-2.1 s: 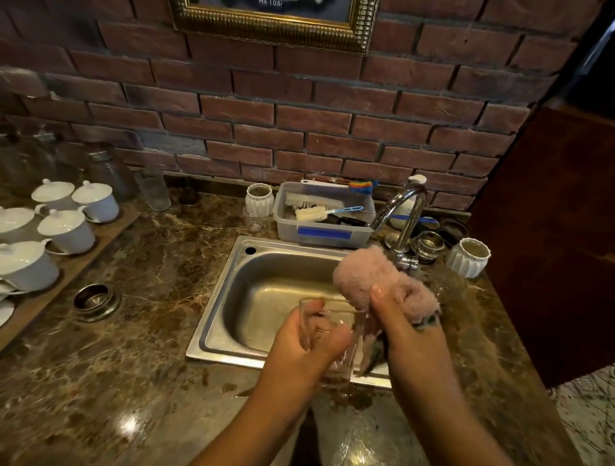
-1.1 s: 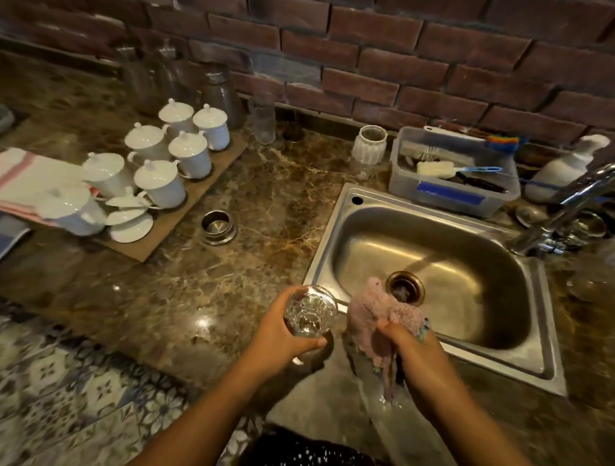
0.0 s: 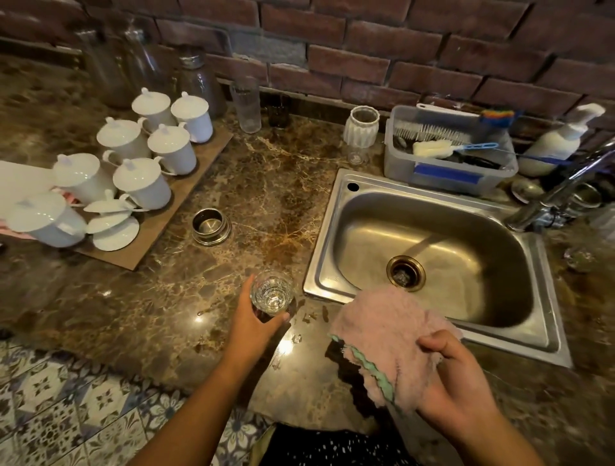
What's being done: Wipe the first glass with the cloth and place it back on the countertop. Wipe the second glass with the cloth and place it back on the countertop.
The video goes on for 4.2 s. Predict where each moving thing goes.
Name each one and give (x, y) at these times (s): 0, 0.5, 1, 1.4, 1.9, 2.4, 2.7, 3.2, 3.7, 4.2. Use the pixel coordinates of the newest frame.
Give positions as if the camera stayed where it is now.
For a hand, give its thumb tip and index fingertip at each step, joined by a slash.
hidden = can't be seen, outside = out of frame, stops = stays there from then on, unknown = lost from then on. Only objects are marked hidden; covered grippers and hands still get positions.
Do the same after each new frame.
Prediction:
clear faceted drinking glass: (586, 255) (586, 255) (586, 255) (586, 255) (586, 255) (595, 255) (601, 256) outside outside outside
pink cloth with green edge: (389, 341) (515, 360) outside outside outside outside outside outside outside outside
left hand: (289, 317)/(255, 274) (447, 303)/(426, 283) outside outside outside (614, 262)/outside (614, 265)/outside outside outside outside
right hand: (418, 353)/(377, 311) (569, 378)/(484, 322) outside outside outside outside outside outside outside outside

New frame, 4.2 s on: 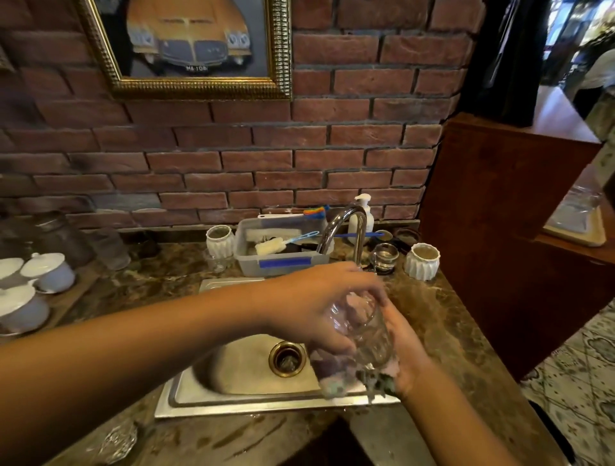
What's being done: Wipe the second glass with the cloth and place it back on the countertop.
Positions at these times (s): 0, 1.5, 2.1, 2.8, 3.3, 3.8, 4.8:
clear faceted drinking glass: (361, 329) (339, 348) (312, 318) (331, 345) (349, 313) (289, 309) (270, 327)
pink cloth with green edge: (354, 370) (347, 391) (335, 305) (335, 387) (362, 333) (325, 316) (294, 318)
left hand: (357, 347)/(389, 300) (331, 374)/(363, 330) (323, 292)/(324, 290) (320, 365)/(362, 316) (323, 296)/(309, 254) (302, 301)/(276, 280) (250, 298)/(264, 301)
right hand: (369, 290)/(331, 293) (319, 327)/(311, 327) (322, 336)/(326, 293) (342, 313)/(305, 313) (371, 311)/(330, 298) (308, 319)/(290, 316) (264, 314)/(254, 311)

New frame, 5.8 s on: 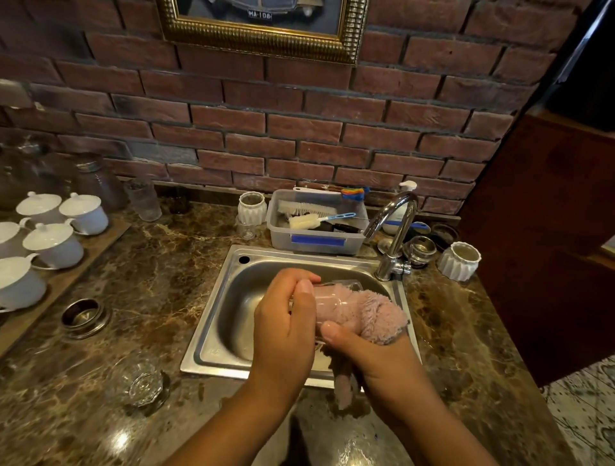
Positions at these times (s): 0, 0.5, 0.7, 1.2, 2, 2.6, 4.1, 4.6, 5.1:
clear faceted drinking glass: (330, 311) (328, 312) (332, 308) (328, 306) (332, 310) (350, 293) (307, 341) (233, 379) (199, 382)
pink cloth with green edge: (370, 319) (352, 332) (371, 312) (355, 326) (357, 330) (403, 293) (375, 310) (304, 371) (269, 395)
left hand: (304, 278)/(324, 282) (309, 279)/(323, 288) (308, 272)/(327, 276) (319, 262)/(334, 278) (336, 269)/(347, 287) (334, 269)/(348, 265) (332, 374)/(297, 311) (252, 413)/(226, 357) (216, 408)/(195, 365)
right hand: (322, 325)/(319, 309) (312, 342)/(307, 332) (326, 312)/(324, 300) (317, 334)/(318, 333) (325, 346)/(319, 334) (347, 298)/(347, 295) (384, 302)/(370, 317) (323, 366)/(312, 354) (297, 377)/(291, 364)

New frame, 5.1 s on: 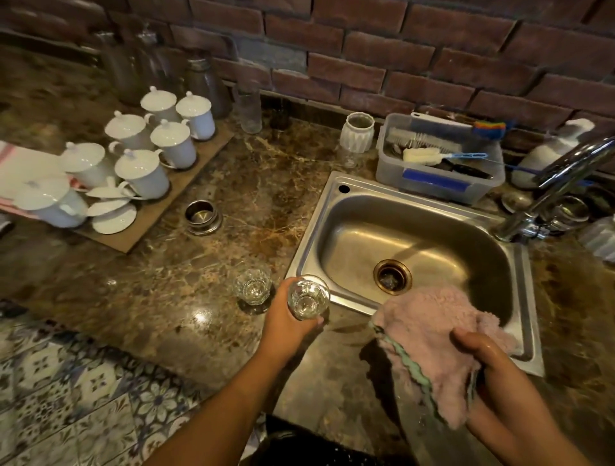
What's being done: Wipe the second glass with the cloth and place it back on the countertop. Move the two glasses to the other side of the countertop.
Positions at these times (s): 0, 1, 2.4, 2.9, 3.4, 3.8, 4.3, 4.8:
clear faceted drinking glass: (253, 286) (253, 286) (253, 286) (253, 286) (253, 286) (253, 286) (265, 287) (268, 286)
clear faceted drinking glass: (307, 299) (304, 302) (304, 302) (304, 302) (304, 302) (304, 302) (294, 301) (293, 300)
pink cloth with green edge: (434, 341) (479, 372) (448, 415) (441, 415) (423, 411) (411, 407) stops
left hand: (322, 325)/(304, 283) (358, 345)/(374, 353) (411, 402)/(412, 366) (403, 423)/(397, 373) (382, 398)/(396, 366) (282, 307)/(293, 300) (255, 308)/(279, 267) (251, 294)/(278, 271)
right hand: (445, 326)/(424, 309) (484, 383)/(422, 330) (435, 417)/(450, 370) (435, 435)/(445, 391) (419, 389)/(421, 369) (325, 318)/(338, 296) (281, 315)/(297, 270) (285, 312)/(291, 274)

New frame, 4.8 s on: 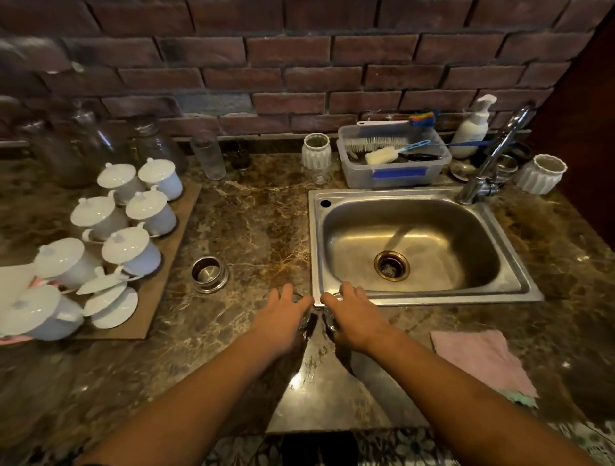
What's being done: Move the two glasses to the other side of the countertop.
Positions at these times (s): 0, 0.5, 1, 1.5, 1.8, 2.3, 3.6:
clear faceted drinking glass: (301, 315) (214, 336) (36, 453) outside outside (30, 387) (58, 373)
clear faceted drinking glass: (332, 318) (268, 313) (115, 391) (26, 441) (46, 424) (82, 381) (83, 377)
left hand: (295, 328)/(311, 296) (224, 350)/(216, 310) outside/(4, 435) outside outside outside/(14, 364) (16, 399)/(43, 354)
right hand: (333, 331)/(323, 295) (266, 336)/(250, 300) (104, 428)/(77, 389) outside outside/(4, 408) (50, 407)/(54, 356) (58, 396)/(62, 348)

